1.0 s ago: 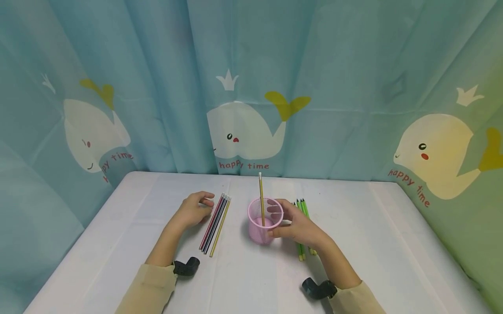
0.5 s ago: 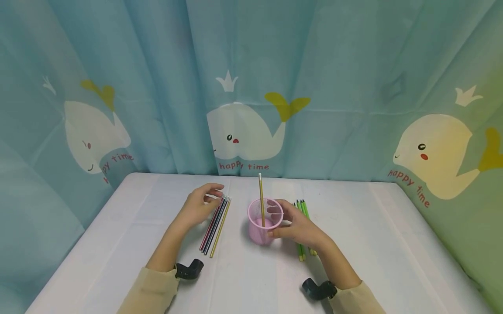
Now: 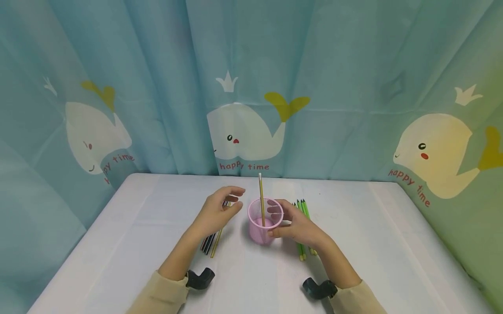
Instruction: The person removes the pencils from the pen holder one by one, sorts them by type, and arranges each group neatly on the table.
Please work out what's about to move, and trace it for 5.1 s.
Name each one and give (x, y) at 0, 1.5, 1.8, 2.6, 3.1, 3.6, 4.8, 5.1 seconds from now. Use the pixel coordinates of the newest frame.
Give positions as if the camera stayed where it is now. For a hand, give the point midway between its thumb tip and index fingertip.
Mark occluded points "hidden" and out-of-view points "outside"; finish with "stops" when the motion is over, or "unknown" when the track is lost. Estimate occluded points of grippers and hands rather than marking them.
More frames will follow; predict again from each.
yellow pencil with white eraser: (262, 201) (260, 201) (258, 201) (253, 196) (248, 189) (243, 184) (227, 181) (227, 182)
left hand: (243, 198) (263, 208) (261, 207) (257, 199) (250, 192) (244, 186) (229, 180) (228, 180)

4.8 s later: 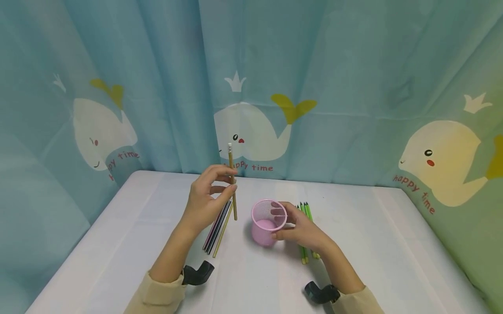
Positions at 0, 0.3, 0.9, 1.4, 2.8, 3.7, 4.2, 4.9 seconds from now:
yellow pencil with white eraser: (233, 182) (232, 183) (232, 184) (229, 184) (223, 197) (219, 207) (216, 212) (213, 216)
left hand: (235, 181) (234, 181) (231, 175) (228, 174) (225, 183) (222, 192) (220, 196) (218, 201)

